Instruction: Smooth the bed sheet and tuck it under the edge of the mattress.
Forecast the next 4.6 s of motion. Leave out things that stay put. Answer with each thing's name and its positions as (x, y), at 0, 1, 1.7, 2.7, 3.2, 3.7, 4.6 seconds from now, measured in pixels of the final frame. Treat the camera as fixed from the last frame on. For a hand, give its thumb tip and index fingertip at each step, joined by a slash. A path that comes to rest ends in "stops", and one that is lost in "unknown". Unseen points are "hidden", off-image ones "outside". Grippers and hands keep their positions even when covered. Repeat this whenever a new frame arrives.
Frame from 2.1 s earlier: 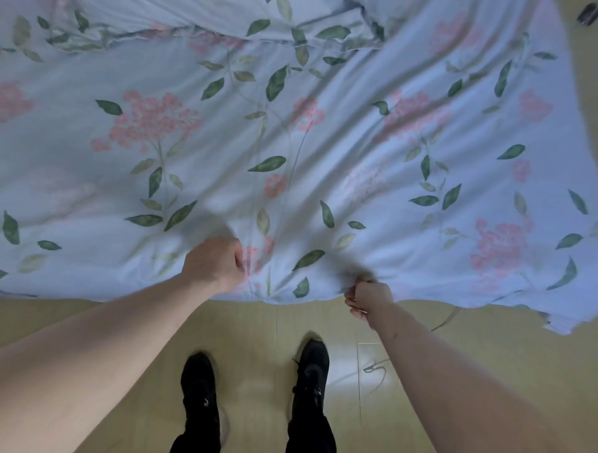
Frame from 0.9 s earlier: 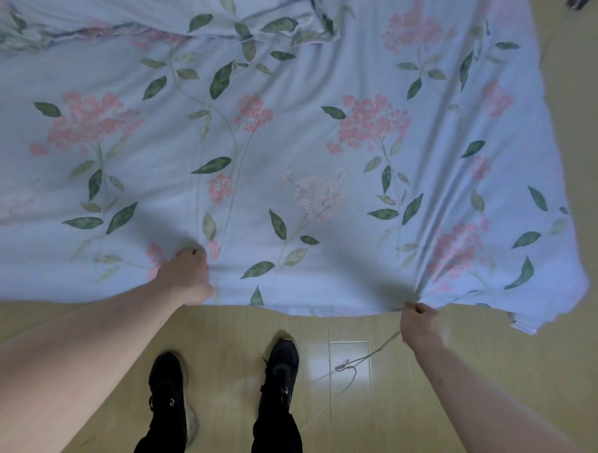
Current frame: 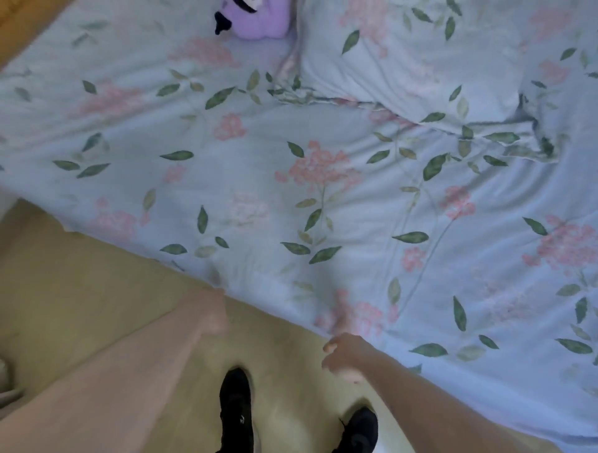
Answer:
floral bed sheet: (327, 196) (327, 196) (153, 85) (97, 108) (97, 94) (117, 63) (263, 54)
left hand: (225, 312)/(230, 288) (42, 237)/(45, 227) (2, 188)/outside outside outside outside (185, 200)/(180, 207)
right hand: (337, 359)/(330, 342) (148, 203)/(153, 190) (59, 130)/(62, 121) outside (1, 132)/outside (123, 144)/(127, 131) (234, 231)/(253, 201)

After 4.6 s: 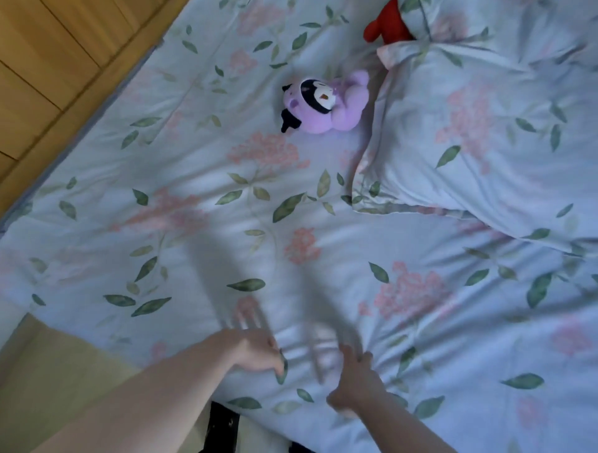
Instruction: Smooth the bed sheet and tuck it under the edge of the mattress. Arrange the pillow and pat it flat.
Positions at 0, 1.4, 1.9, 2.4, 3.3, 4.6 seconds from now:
floral pillow: (486, 145) (478, 143) (425, 234) (386, 299) (375, 294) (379, 296)
left hand: (286, 373)/(269, 365) (311, 272)/(302, 226) (278, 213)/(283, 226) (268, 256)/(242, 251) (305, 278)/(248, 254) (308, 274)/(254, 252)
right hand: (335, 396)/(344, 342) (481, 180)/(477, 195) (408, 278)/(413, 294) (341, 369)/(357, 392) (404, 259)/(427, 235) (360, 306)/(367, 271)

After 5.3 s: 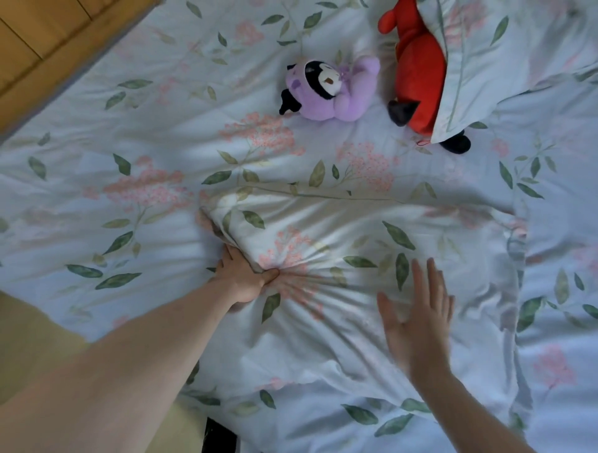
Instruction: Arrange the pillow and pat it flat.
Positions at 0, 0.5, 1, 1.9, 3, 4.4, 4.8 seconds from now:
floral pillow: (355, 299) (353, 298) (354, 293) (297, 279) (349, 163) (301, 279) (306, 277)
left hand: (281, 268)/(227, 239) (281, 272)/(223, 234) (263, 361)/(297, 309) (222, 270)/(210, 275) (250, 209)/(258, 200) (197, 304)/(168, 302) (201, 301)/(167, 295)
right hand: (377, 292)/(411, 258) (379, 310)/(413, 281) (422, 353)/(439, 379) (283, 295)/(292, 251) (306, 38)/(296, 27) (270, 242)/(280, 198) (237, 274)/(245, 234)

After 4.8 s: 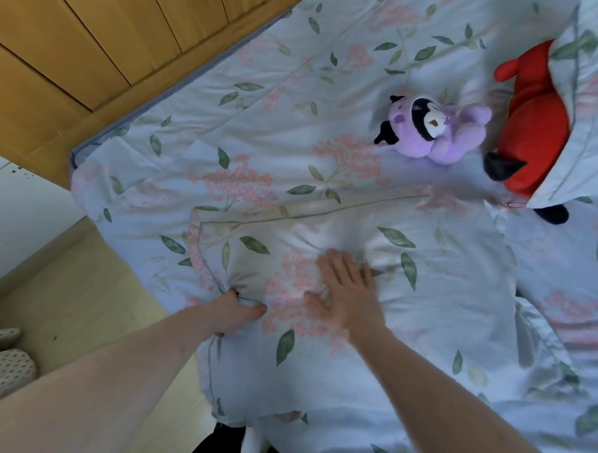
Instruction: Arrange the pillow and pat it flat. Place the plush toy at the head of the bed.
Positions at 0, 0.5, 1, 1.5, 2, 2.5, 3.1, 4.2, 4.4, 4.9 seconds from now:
floral pillow: (364, 308) (356, 308) (351, 305) (351, 303) (266, 199) (241, 150) (233, 109) stops
left hand: (268, 304)/(234, 286) (268, 304)/(238, 287) (271, 304)/(237, 288) (246, 305)/(236, 304) (131, 247)/(118, 247) (123, 161)/(124, 157) (168, 175)/(161, 162) unknown
right hand: (308, 290)/(321, 254) (354, 279)/(371, 239) (432, 310)/(482, 306) (464, 292)/(490, 294) (393, 156)/(411, 164) (344, 57)/(356, 64) (296, 120)/(312, 93) unknown

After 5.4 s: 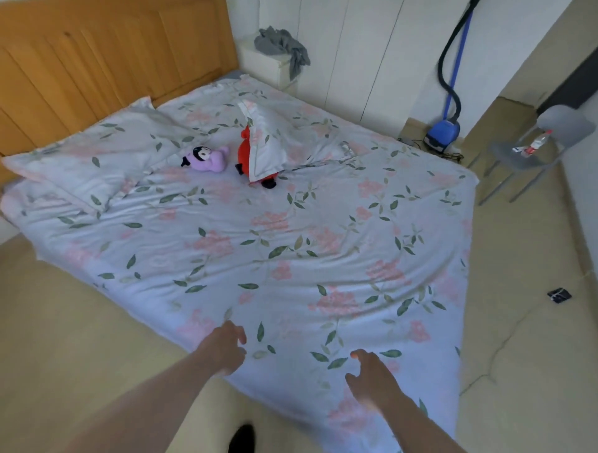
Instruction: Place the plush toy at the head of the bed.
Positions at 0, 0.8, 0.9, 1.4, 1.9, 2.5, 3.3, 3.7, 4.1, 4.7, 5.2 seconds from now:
floral bed sheet: (280, 234) (275, 246) (278, 255) (277, 258) (279, 257) (297, 266) (309, 276) (320, 283) (322, 283) (328, 294) (336, 302)
left hand: (243, 348)/(247, 341) (237, 351)/(233, 340) (237, 352)/(235, 348) (227, 366)/(235, 363) (240, 365)/(244, 355) (283, 386)/(289, 385) (338, 427)/(338, 413) (343, 437)/(347, 431) outside/(358, 446) outside outside
right hand: (348, 370)/(351, 351) (288, 351)/(293, 336) (290, 358)/(293, 346) (301, 361)/(295, 361) (299, 366)/(303, 363) (350, 421)/(347, 414) outside/(387, 435) outside outside outside outside

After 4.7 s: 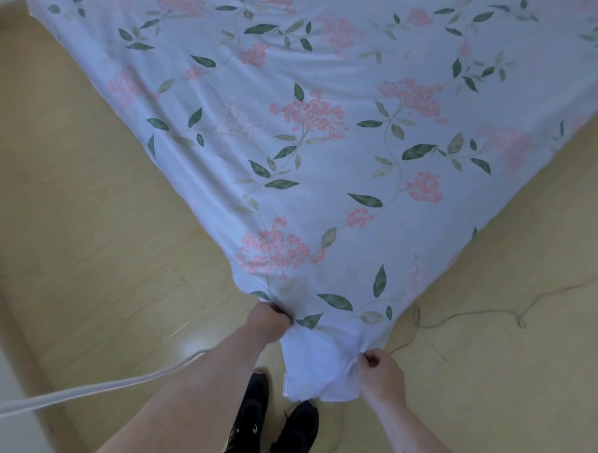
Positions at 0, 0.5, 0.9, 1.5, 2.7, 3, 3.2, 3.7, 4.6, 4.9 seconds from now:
floral bed sheet: (318, 121) (324, 141) (315, 148) (302, 10) (300, 70) stops
left hand: (284, 324)/(283, 327) (291, 322)/(287, 314) (269, 342)/(273, 346) (270, 301)/(273, 296) unknown
right hand: (363, 354)/(359, 364) (376, 377)/(379, 397) (371, 381)/(379, 404) (379, 341)/(374, 337) unknown

